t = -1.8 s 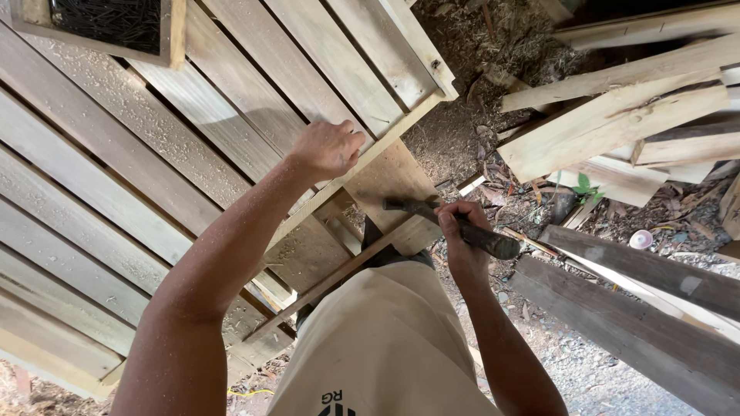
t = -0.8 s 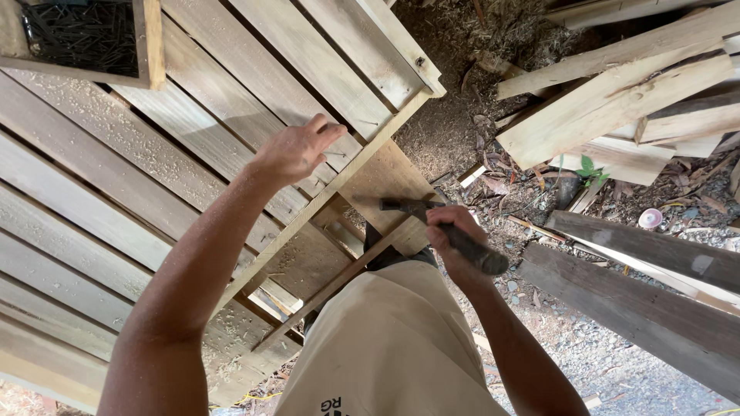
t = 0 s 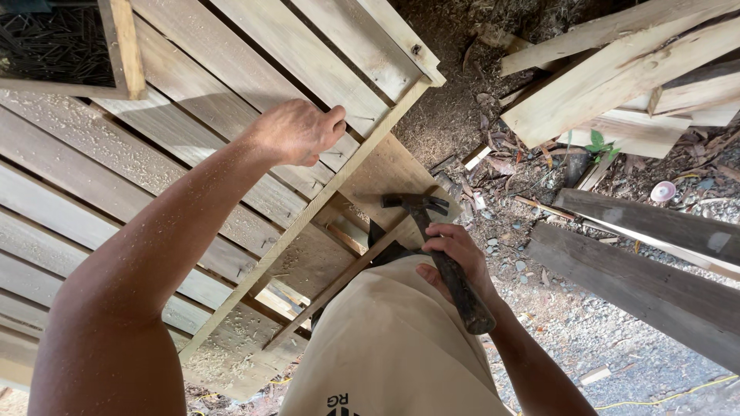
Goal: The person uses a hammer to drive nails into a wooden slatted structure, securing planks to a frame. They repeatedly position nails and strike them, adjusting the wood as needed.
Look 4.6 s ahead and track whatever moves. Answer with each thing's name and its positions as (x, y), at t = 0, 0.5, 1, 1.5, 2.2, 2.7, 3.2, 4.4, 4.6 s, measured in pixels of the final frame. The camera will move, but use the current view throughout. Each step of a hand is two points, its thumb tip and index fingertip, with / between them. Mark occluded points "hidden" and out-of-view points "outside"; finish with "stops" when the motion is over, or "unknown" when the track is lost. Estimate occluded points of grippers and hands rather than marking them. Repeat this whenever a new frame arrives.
claw hammer with black handle: (438, 251) (439, 253) (439, 252) (441, 253) (440, 253) (459, 248) (448, 266) (388, 185) (383, 178)
left hand: (311, 145)/(322, 122) (308, 157)/(321, 124) (312, 155)/(331, 118) (315, 158)/(330, 119) (316, 154)/(332, 124) (302, 144)/(336, 124) (307, 147)/(341, 125) stops
right hand: (416, 269)/(427, 248) (414, 272)/(427, 250) (414, 272)/(427, 250) (414, 273)/(428, 250) (415, 277)/(430, 241) (470, 256)/(448, 243) (428, 232)/(424, 228) (381, 194)/(388, 174) (380, 190)/(387, 164)

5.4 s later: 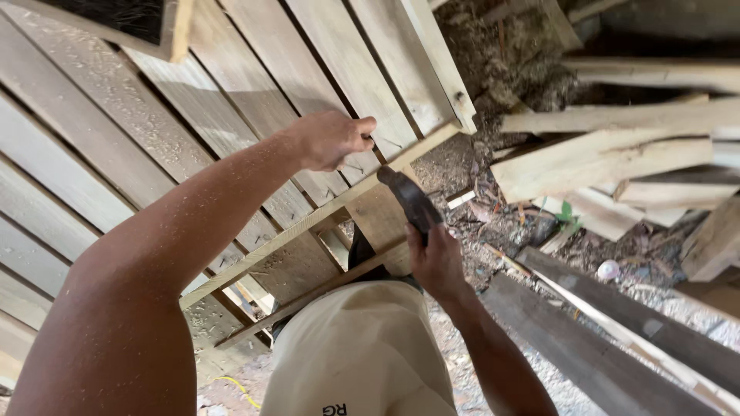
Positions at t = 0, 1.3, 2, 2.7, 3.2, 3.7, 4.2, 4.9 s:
claw hammer with black handle: (421, 220) (386, 218) (417, 261) (395, 219) (395, 244) stops
left hand: (336, 144)/(370, 143) (334, 156)/(370, 149) (312, 162)/(310, 142) (296, 154)/(290, 156) (318, 189)/(314, 172) (331, 194)/(319, 189) (269, 201)/(271, 200) (332, 194)/(323, 201)
right hand: (410, 226)/(416, 214) (385, 227)/(391, 211) (414, 269)/(426, 253) (392, 209)/(399, 191) (336, 195)/(341, 180) (343, 202)/(350, 193) (375, 213)/(381, 209) (384, 219)/(391, 215)

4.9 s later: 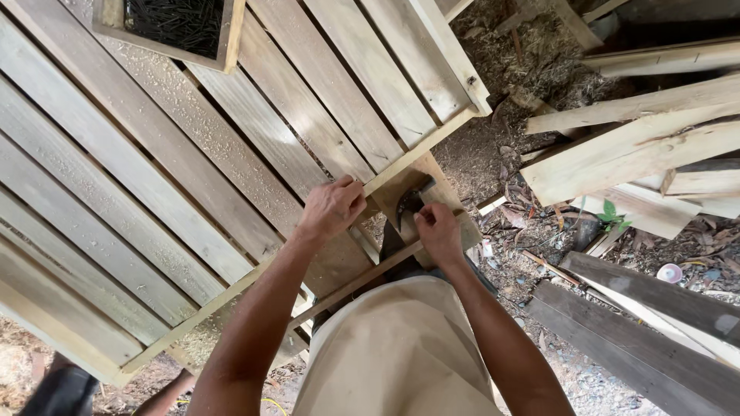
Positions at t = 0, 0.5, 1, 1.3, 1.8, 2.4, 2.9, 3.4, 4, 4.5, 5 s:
claw hammer with black handle: (439, 235) (439, 235) (439, 235) (439, 235) (439, 235) (439, 235) (440, 228) (432, 246) (337, 228) (310, 225) (296, 217)
left hand: (363, 190)/(355, 198) (325, 217)/(321, 228) (294, 260)/(293, 269) (285, 268)/(292, 278) (298, 199)/(311, 203) (298, 184)/(306, 184) (283, 211)/(291, 213) (255, 216)/(264, 211) (318, 143)/(311, 142) (318, 150)/(301, 155) (315, 145)/(299, 152)
right hand: (415, 213)/(422, 209) (407, 207)/(412, 204) (363, 203)/(367, 195) (329, 205)/(335, 199) (326, 200)/(331, 202) (329, 203)/(331, 203) (455, 256)/(478, 239) (460, 302)/(468, 293) (387, 283)/(392, 267) (311, 275)/(313, 253) (299, 245)/(304, 262)

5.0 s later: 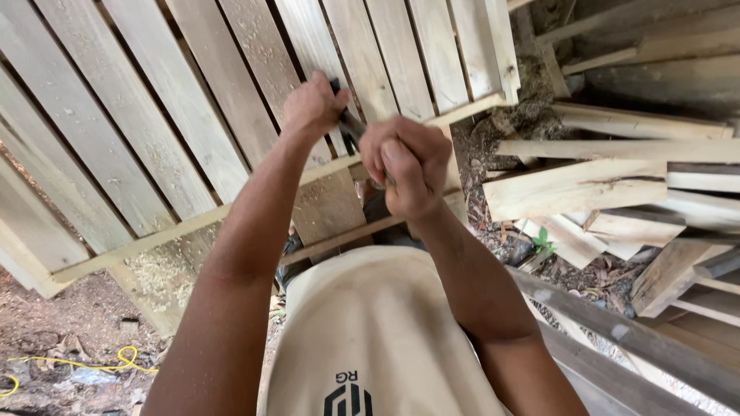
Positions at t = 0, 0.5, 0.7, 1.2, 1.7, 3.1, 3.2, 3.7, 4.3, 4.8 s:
claw hammer with black handle: (358, 131) (359, 117) (364, 137) (366, 168) (453, 197) (435, 199) stops
pale wooden slat with a knot: (364, 64) (364, 64) (364, 64) (364, 64) (364, 64) (364, 64) (356, 33) (366, 29) (370, 12) (369, 11)
left hand: (351, 86)/(328, 91) (352, 85)/(322, 80) (346, 89)/(328, 88) (358, 95)/(338, 97) (331, 139)/(359, 124) (312, 156)/(333, 132) (311, 159)/(334, 134) (313, 157)/(332, 132) (363, 107)/(386, 108) (356, 113)/(380, 114)
right hand: (390, 141)/(381, 163) (388, 126)/(379, 147) (409, 180)/(394, 185) (355, 190)/(362, 189) (448, 220)/(455, 219) (367, 177)/(378, 165) (362, 180)/(374, 167) (372, 182)/(384, 169) (382, 166)/(404, 146) (418, 177)/(435, 164)

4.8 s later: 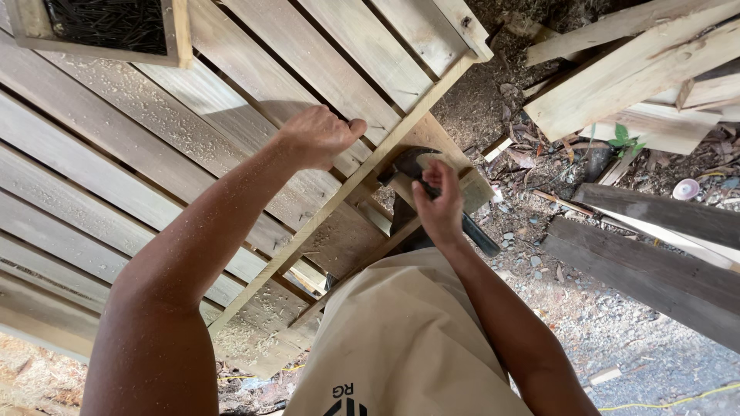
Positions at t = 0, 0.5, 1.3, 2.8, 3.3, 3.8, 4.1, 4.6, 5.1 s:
claw hammer with black handle: (443, 200) (443, 200) (443, 200) (443, 200) (443, 200) (443, 200) (443, 200) (441, 190) (459, 206)
pale wooden slat with a knot: (264, 69) (268, 94) stops
left hand: (329, 136)/(354, 123) (347, 130)/(351, 124) (342, 349)/(344, 355) unknown
right hand: (415, 177)/(428, 158) outside/(591, 402) (303, 349)/(299, 347) (309, 399)/(314, 383) (307, 394)/(314, 377) (338, 368)/(334, 363) (335, 351)/(336, 335) (421, 200)/(440, 170) (430, 200)/(436, 189)

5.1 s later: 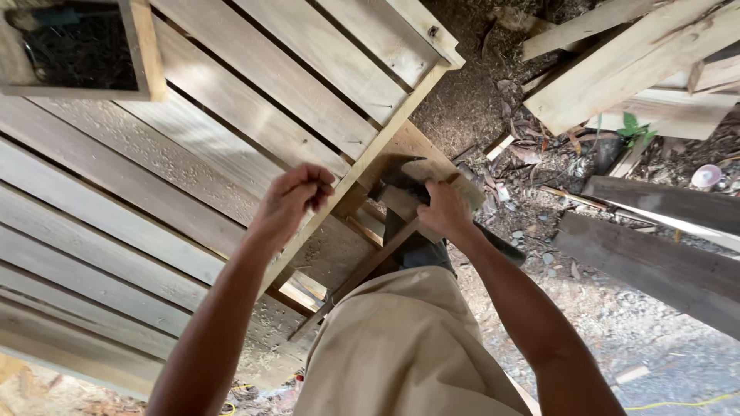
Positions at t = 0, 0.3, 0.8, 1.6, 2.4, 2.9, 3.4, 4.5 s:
claw hammer with black handle: (451, 214) (423, 231) (417, 244) (393, 196) (488, 210) (478, 197) (454, 186) (358, 179)
left hand: (316, 185)/(330, 183) (334, 231)/(339, 216) (377, 233)/(379, 214) (356, 238)/(360, 226) (331, 154)/(330, 148) (334, 156)/(333, 149) (335, 154)/(333, 148) (340, 155)/(335, 147)
right hand: (424, 208)/(430, 196) (416, 237)/(419, 230) (396, 238)/(395, 235) (367, 181)/(367, 176) (482, 198)/(480, 194) (473, 194)/(473, 190) (450, 191)/(455, 178) (378, 190)/(373, 158)

